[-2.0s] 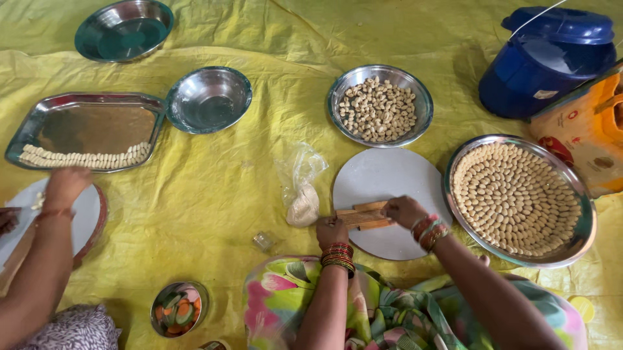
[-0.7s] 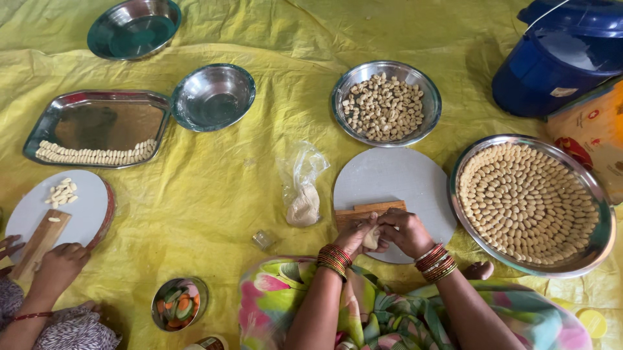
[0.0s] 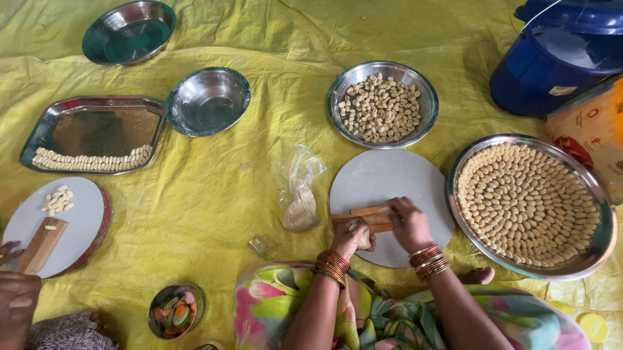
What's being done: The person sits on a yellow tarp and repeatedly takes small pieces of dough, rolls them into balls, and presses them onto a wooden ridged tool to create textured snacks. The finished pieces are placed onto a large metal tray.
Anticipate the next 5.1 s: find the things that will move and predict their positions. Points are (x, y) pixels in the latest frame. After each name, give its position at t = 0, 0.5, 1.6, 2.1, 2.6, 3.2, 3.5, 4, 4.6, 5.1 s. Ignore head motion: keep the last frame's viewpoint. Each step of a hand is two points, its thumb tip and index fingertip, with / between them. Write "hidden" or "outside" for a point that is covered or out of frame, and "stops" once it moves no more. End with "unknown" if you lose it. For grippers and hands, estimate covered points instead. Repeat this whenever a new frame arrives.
lump of dough: (370, 240) (352, 235) (345, 237) (340, 219) (321, 223) (324, 220) (330, 220) stops
small dough piece: hidden (396, 205) (398, 201) hidden hidden (391, 202) (384, 210) stops
left hand: (368, 221)/(370, 228) (353, 226)/(352, 205) (342, 208)/(338, 219) (355, 222)/(346, 207) (334, 212)/(329, 217) (338, 209)/(331, 212) (348, 209)/(341, 219) stops
right hand: (387, 209)/(388, 207) (397, 207)/(397, 202) (397, 200)/(395, 205) (398, 209)/(392, 202) (393, 207)/(391, 205) (395, 206)/(390, 206) (386, 212)/(384, 207) (375, 216)/(375, 211) (382, 213)/(382, 210) (389, 212)/(387, 209)

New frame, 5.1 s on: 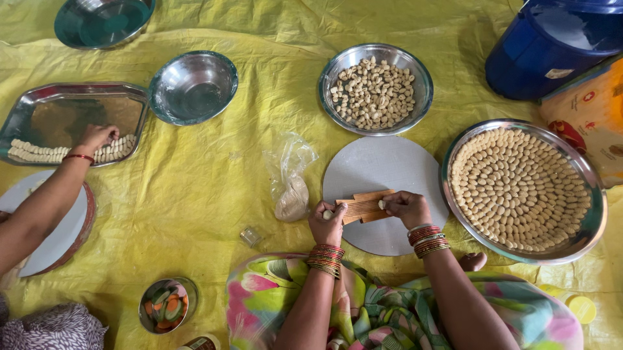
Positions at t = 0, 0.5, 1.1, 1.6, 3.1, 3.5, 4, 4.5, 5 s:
small dough piece: (382, 204) (385, 205) (376, 205) (385, 208) (382, 211) (383, 211) (385, 199) (392, 193) (388, 190)
left hand: (345, 203)/(336, 213) (344, 203)/(336, 214) (340, 204)/(333, 215) (334, 205)/(329, 215) (332, 206)/(328, 215) (331, 206)/(327, 215) (330, 209)/(326, 216) stops
right hand: (386, 204)/(385, 201) (391, 204)/(392, 204) (377, 207)/(384, 201) (387, 203)/(384, 201) (380, 220)/(384, 209) (383, 219)/(387, 213) (386, 204)/(385, 196) (391, 193)/(388, 192) (390, 192)/(387, 192)

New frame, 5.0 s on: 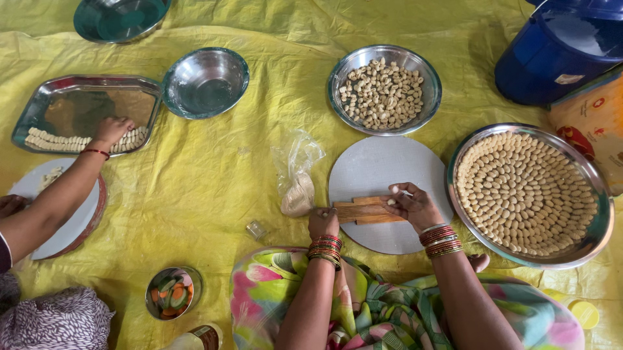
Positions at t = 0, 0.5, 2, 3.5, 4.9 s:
ridged wooden paddle: (361, 210) (359, 211) (364, 209) (380, 209) (371, 209)
left hand: (334, 210)/(331, 213) (332, 209)/(330, 209) (338, 189)/(358, 188) (350, 203)/(351, 191) (361, 203)/(369, 215)
right hand: (396, 191)/(393, 191) (376, 226)/(376, 221) (369, 223)/(361, 214) (414, 187)/(410, 181) (380, 204)/(378, 198)

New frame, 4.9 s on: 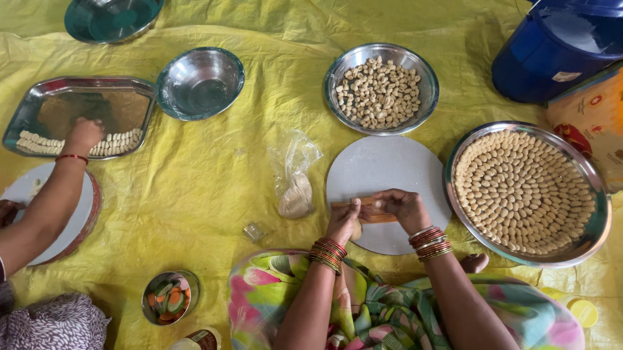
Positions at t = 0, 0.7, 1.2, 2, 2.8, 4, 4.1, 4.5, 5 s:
lump of dough: (355, 230) (356, 229) (348, 227) (318, 210) hidden (321, 214) (321, 214) (321, 214) hidden
small dough piece: hidden (364, 207) (391, 192) hidden (397, 202) (383, 207) (384, 207) (389, 206) (394, 207)
left hand: (359, 203)/(367, 215) (363, 209)/(365, 212) (349, 208)/(351, 203) (330, 205)/(320, 206) (339, 204)/(331, 210) stops
right hand: (378, 204)/(376, 199) (374, 212)/(371, 206) (390, 194)/(391, 186) (394, 200)/(393, 199) (401, 191)/(395, 197) (383, 207)/(386, 203) (385, 207)/(387, 203) (391, 206)/(393, 204) (399, 206)/(399, 203)

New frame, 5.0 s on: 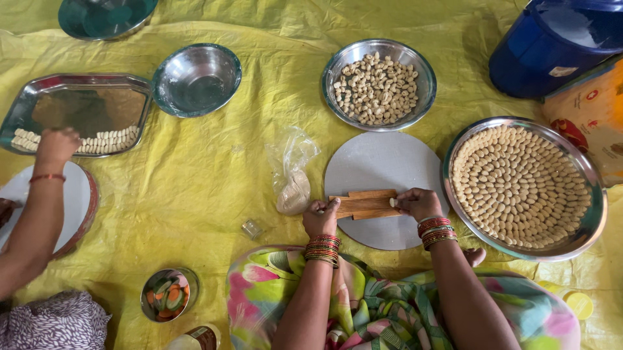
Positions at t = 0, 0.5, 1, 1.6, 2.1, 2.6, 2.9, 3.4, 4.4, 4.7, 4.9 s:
ridged wooden paddle: (362, 205) (363, 204) (361, 202) (353, 203) (344, 202) (344, 202) (344, 202) (344, 202) (355, 207) stops
lump of dough: hidden hidden hidden (318, 205) (353, 211) (364, 222) (366, 227) (361, 222) (319, 207) stops
small dough piece: hidden hidden hidden hidden hidden hidden hidden (375, 206) (390, 200) stops
left hand: (337, 199)/(330, 210) (336, 199)/(329, 209) (327, 202)/(325, 207) (329, 200)/(327, 196) (348, 198)/(354, 186) (368, 205)/(375, 213) (372, 211)/(380, 218) (367, 208)/(368, 214) (327, 199)/(321, 200) (328, 204)/(312, 203) (330, 204)/(313, 203)
right hand: (399, 202)/(398, 199) (403, 194)/(399, 195) (402, 196)/(398, 195) (382, 216)/(380, 216) (364, 219)/(360, 198) (374, 215)/(371, 212) (379, 214)/(374, 209) (379, 203)/(376, 199) (388, 199)/(388, 194) (387, 198)/(387, 194) (388, 200)/(384, 197)

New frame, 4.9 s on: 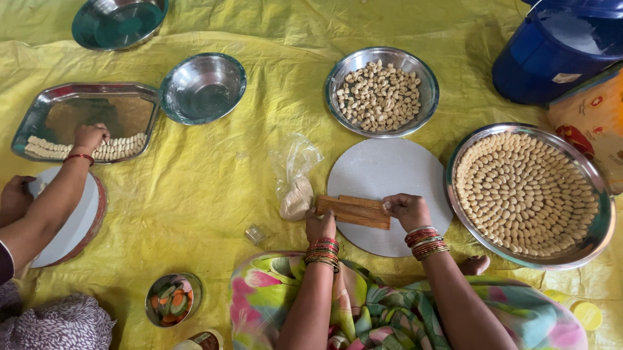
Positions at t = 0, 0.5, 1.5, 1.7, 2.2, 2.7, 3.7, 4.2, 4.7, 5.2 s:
lump of dough: (320, 212) (321, 212) (331, 211) (346, 215) (353, 227) (353, 226) (321, 212) (322, 212) (316, 213) (315, 212)
small dough piece: (386, 205) (383, 204) (375, 202) (360, 205) (363, 207) (367, 208) (379, 200) (385, 196) (384, 202) (372, 204)
left hand: (330, 209)/(314, 208) (334, 199)/(328, 214) (347, 201)/(344, 206) (361, 204)/(362, 213) (363, 207)/(363, 213) (359, 209)/(359, 211) (331, 208)/(321, 207) (338, 199)/(333, 211) (329, 198)/(325, 211) (328, 197)/(325, 211)
right hand: (387, 205)/(383, 202) (387, 201)/(386, 200) (378, 207)/(373, 198) (372, 212)/(368, 203) (370, 215)/(367, 207) (371, 213)/(369, 206) (384, 207)/(379, 204) (387, 196)/(382, 202) (385, 204)/(383, 201) (373, 206)/(375, 202)

